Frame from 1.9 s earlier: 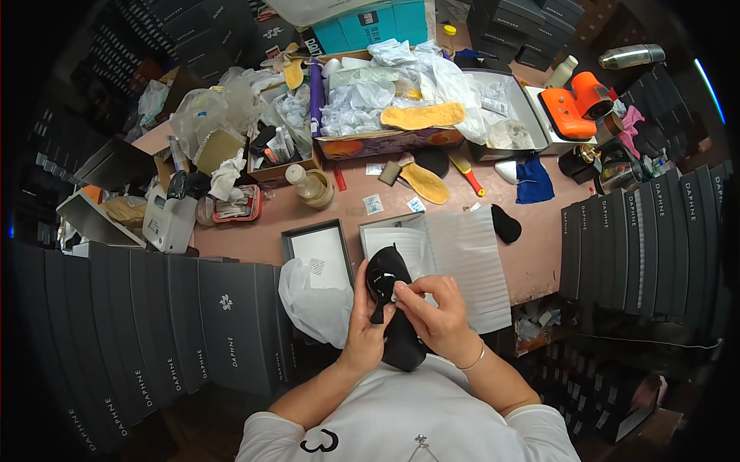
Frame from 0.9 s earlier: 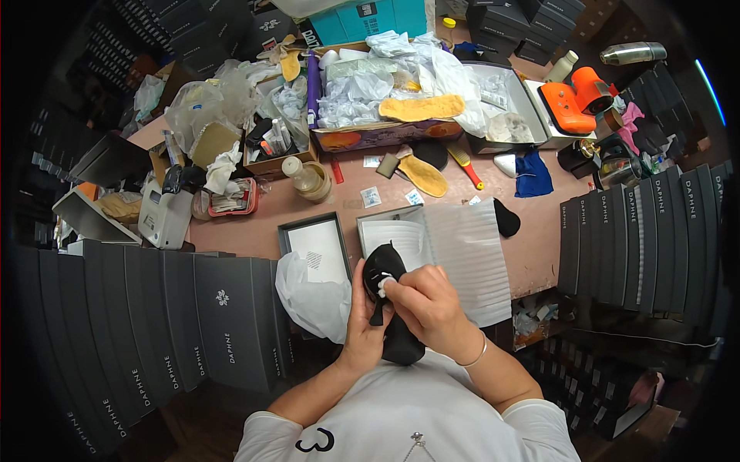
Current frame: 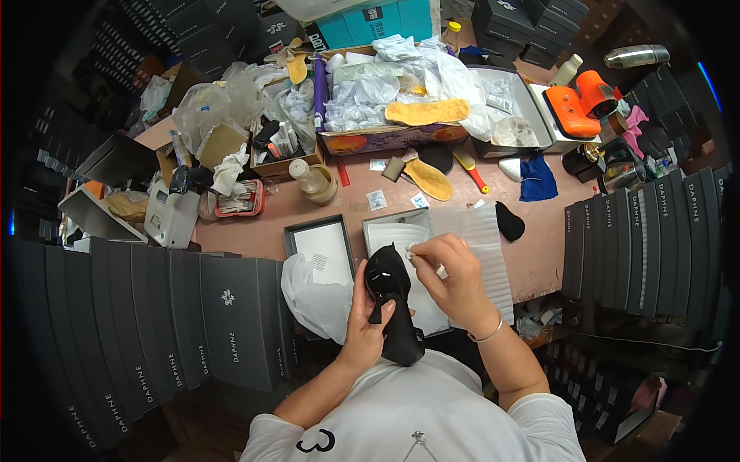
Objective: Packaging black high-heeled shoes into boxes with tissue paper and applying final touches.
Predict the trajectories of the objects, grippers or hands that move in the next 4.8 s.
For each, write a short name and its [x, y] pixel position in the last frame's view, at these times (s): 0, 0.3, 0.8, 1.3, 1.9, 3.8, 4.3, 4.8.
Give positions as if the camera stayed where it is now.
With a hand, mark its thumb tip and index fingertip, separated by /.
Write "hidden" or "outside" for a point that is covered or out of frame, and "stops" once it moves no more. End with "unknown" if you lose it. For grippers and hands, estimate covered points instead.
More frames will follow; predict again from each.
black high-heeled shoe: [392, 300] [388, 300] [334, 286] [320, 278] [327, 295] [369, 308] [358, 310] [364, 311]
small white wiping cloth: [416, 254] [393, 277] [306, 167] [308, 170] [310, 173] [383, 266] [356, 297] [350, 291]
left hand: [393, 303]/[366, 263] [386, 297]/[359, 261] [325, 279]/[302, 253] [315, 276]/[296, 247] [322, 290]/[301, 262] [375, 313]/[345, 270] [362, 309]/[335, 272] [369, 309]/[340, 273]
right hand: [414, 266]/[413, 257] [401, 277]/[398, 269] [309, 173]/[304, 168] [313, 180]/[308, 160] [308, 180]/[304, 164] [389, 271]/[386, 264] [364, 304]/[357, 295] [364, 297]/[355, 289]

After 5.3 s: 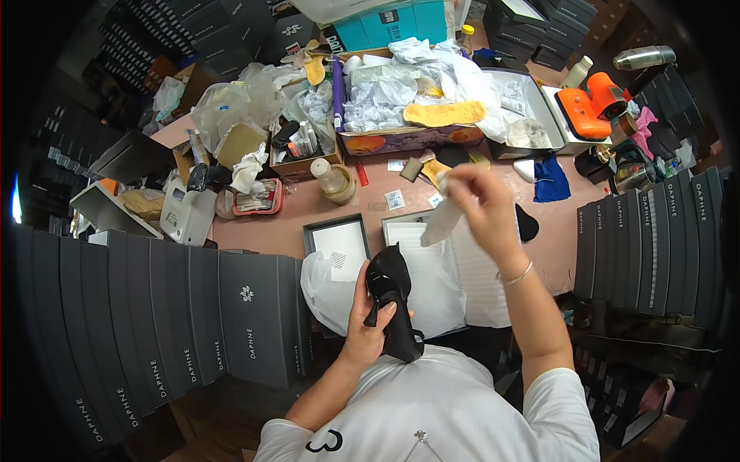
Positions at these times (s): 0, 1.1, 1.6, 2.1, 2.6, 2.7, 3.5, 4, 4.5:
black high-heeled shoe: [393, 300] [417, 270] [381, 303] [364, 315] [443, 359] [456, 372] [463, 277] [446, 356] [431, 333]
small white wiping cloth: [442, 213] [488, 158] stops
black sponge: [527, 224] [455, 231] [378, 287] [497, 212] [515, 245] stops
white tissue shoe bag: [327, 293] [327, 293] [327, 293] [327, 293] [327, 293] [327, 293] [341, 293] [360, 296] [387, 297]
left hand: [393, 304]/[369, 262] [430, 279]/[399, 229] [394, 314]/[367, 258] [380, 327]/[347, 280] [431, 374]/[433, 342] [435, 384]/[450, 360] [328, 308]/[331, 301] [356, 324]/[353, 314] [363, 343]/[354, 332]
right hand: [451, 186]/[451, 177] [493, 235]/[494, 203] [409, 306]/[389, 286] [498, 225]/[497, 206] [465, 309]/[438, 284] [462, 364]/[425, 345] [522, 274]/[497, 271] [502, 320]/[471, 342] [459, 328]/[438, 330]

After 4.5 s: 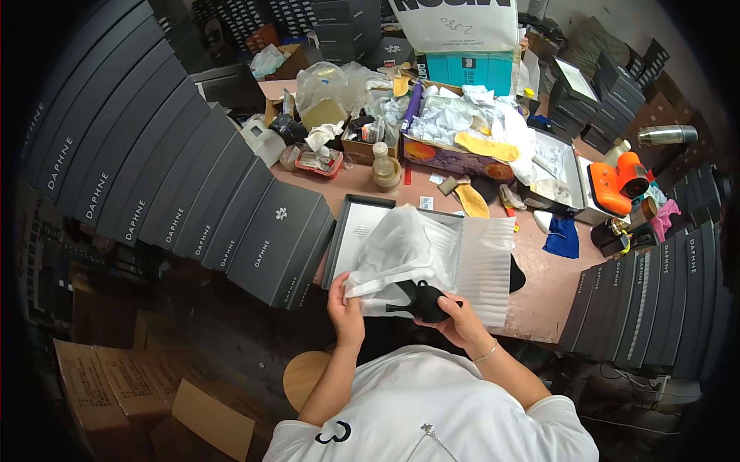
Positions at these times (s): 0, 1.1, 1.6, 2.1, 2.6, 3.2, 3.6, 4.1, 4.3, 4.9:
black high-heeled shoe: [416, 295] [356, 271] [430, 253] [434, 264] hidden hidden hidden hidden hidden hidden
white tissue shoe bag: [391, 261] [353, 290] [428, 253] [429, 266] hidden hidden hidden hidden hidden hidden
gray DAPHNE shoebox lid: [357, 243] [357, 243] [357, 243] [361, 246] [397, 245] [419, 260] hidden hidden hidden hidden
white ribbed packing sheet: [482, 267] [482, 267] [482, 267] [480, 267] [451, 252] hidden hidden hidden hidden hidden
left hand: [355, 289]/[352, 276] [333, 298]/[325, 263] [441, 263]/[423, 251] [389, 275]/[381, 261] [363, 289]/[372, 289] [390, 268]/[396, 271] [712, 246]/[706, 229] unknown
right hand: [441, 296]/[423, 296] [451, 316]/[430, 296] [425, 281]/[444, 261] [472, 306]/[481, 286] [442, 280]/[460, 250] [440, 274]/[457, 258] unknown

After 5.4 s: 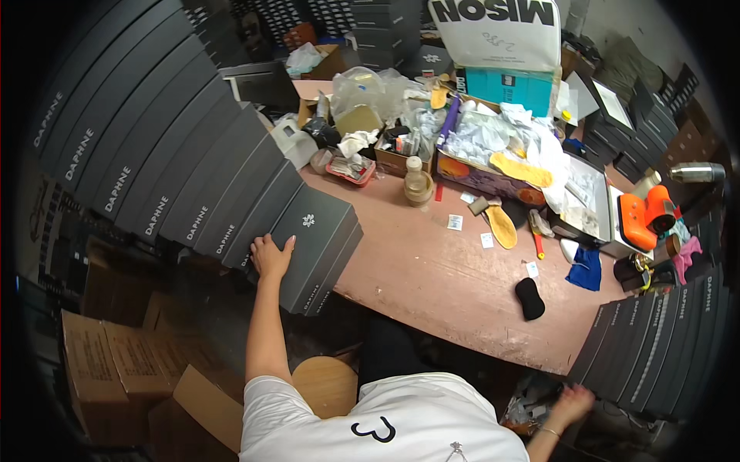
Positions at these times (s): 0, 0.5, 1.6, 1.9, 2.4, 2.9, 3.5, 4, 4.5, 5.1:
gray shoebox base: [309, 252] [415, 301] [469, 295] stops
gray DAPHNE shoebox lid: [299, 244] [421, 292] [383, 270] stops
white ribbed packing sheet: hidden hidden [495, 272] [431, 280] [464, 259] stops
white tissue shoe bag: hidden hidden [468, 306] [457, 299] [449, 300] [430, 292] [405, 263] [389, 256] stops
black high-heeled shoe: hidden hidden hidden [457, 302] [448, 303] [448, 279] [460, 297] [474, 307] [426, 327] [429, 339]
white tissue wad: hidden hidden hidden hidden hidden hidden hidden [446, 299] [434, 305] [434, 322]
left hand: [288, 241]/[267, 238] [398, 295]/[391, 293] [475, 353]/[480, 341] [429, 293]/[421, 278] [445, 336]/[432, 305] [396, 289]/[405, 288] [337, 238]/[349, 235] [385, 272]/[378, 236] [408, 298]/[436, 312] [407, 309]/[433, 326]
right hand: [586, 387]/[584, 384] [430, 326]/[438, 320] [410, 320]/[412, 302] [440, 327]/[450, 321] [453, 316]/[447, 308] [414, 324]/[413, 305] [485, 311]/[492, 300] [508, 307]/[510, 293] [434, 319]/[436, 305] [428, 337]/[437, 295]

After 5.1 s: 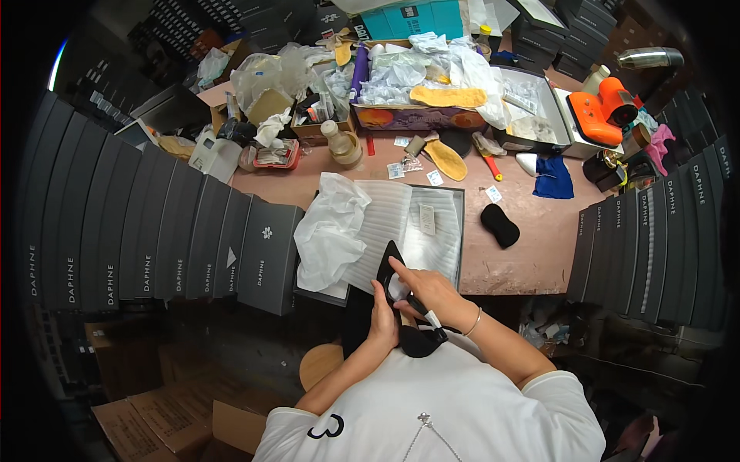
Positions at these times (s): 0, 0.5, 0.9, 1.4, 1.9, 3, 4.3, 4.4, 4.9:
black high-heeled shoe: [402, 303] [391, 290] [389, 288] [400, 302] [400, 304] [392, 296] [398, 287] [396, 289] [385, 281]
white toe-shaping insert: hidden [405, 282] [418, 235] [418, 235] [418, 235] [418, 235] [390, 272] [389, 274] [377, 263]
white tissue wad: [398, 286] [408, 249] [415, 222] stops
left hand: [371, 279]/[404, 287] [364, 270]/[395, 269] [358, 276]/[387, 268] [365, 243]/[373, 243] [373, 248]/[380, 244] [372, 262]/[383, 258] [382, 273]/[389, 269] [385, 274]/[392, 271] [374, 264]/[397, 269]
right hand: [399, 302]/[392, 257] [423, 279]/[417, 256] [382, 287]/[389, 279] [368, 287]/[378, 287] [393, 324]/[388, 298] [412, 290]/[411, 281] [402, 293]/[399, 285] [398, 289]/[397, 278] [428, 235]/[428, 221]

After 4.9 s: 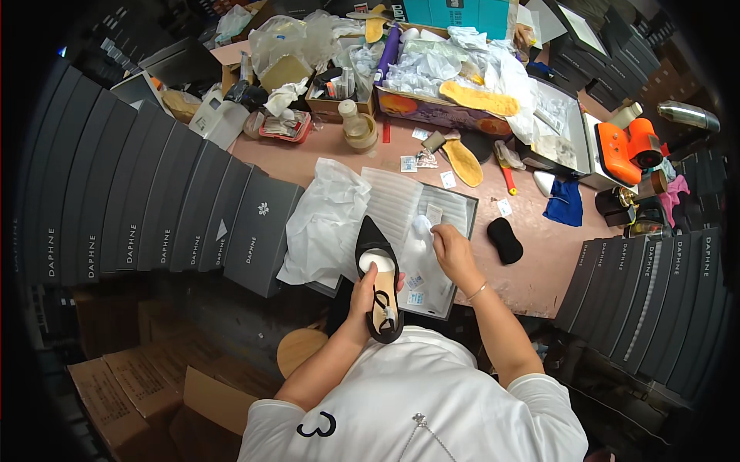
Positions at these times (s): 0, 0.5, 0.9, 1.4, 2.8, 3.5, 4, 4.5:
black high-heeled shoe: [379, 281] [378, 281] [388, 285] [383, 284] [382, 281] [398, 290] [391, 271] [375, 272]
white toe-shaping insert: [375, 261] [379, 261] [386, 267] [377, 266] [378, 263] [393, 267] hidden hidden
white tissue wad: [421, 226] [421, 226] [421, 226] [421, 226] [432, 217] [396, 268] [400, 271] hidden
left hand: [372, 262]/[394, 270] [369, 263]/[397, 268] [372, 265]/[397, 273] [379, 271]/[396, 272] [364, 265]/[396, 274] [386, 273]/[417, 287] [396, 265]/[408, 256] [377, 247]/[410, 252]
right hand: [432, 241]/[434, 226] [423, 260]/[420, 242] [415, 282]/[408, 272] [406, 276]/[404, 266] [417, 236]/[420, 221] [396, 274]/[404, 238] [429, 345]/[429, 286] [393, 324]/[397, 303]

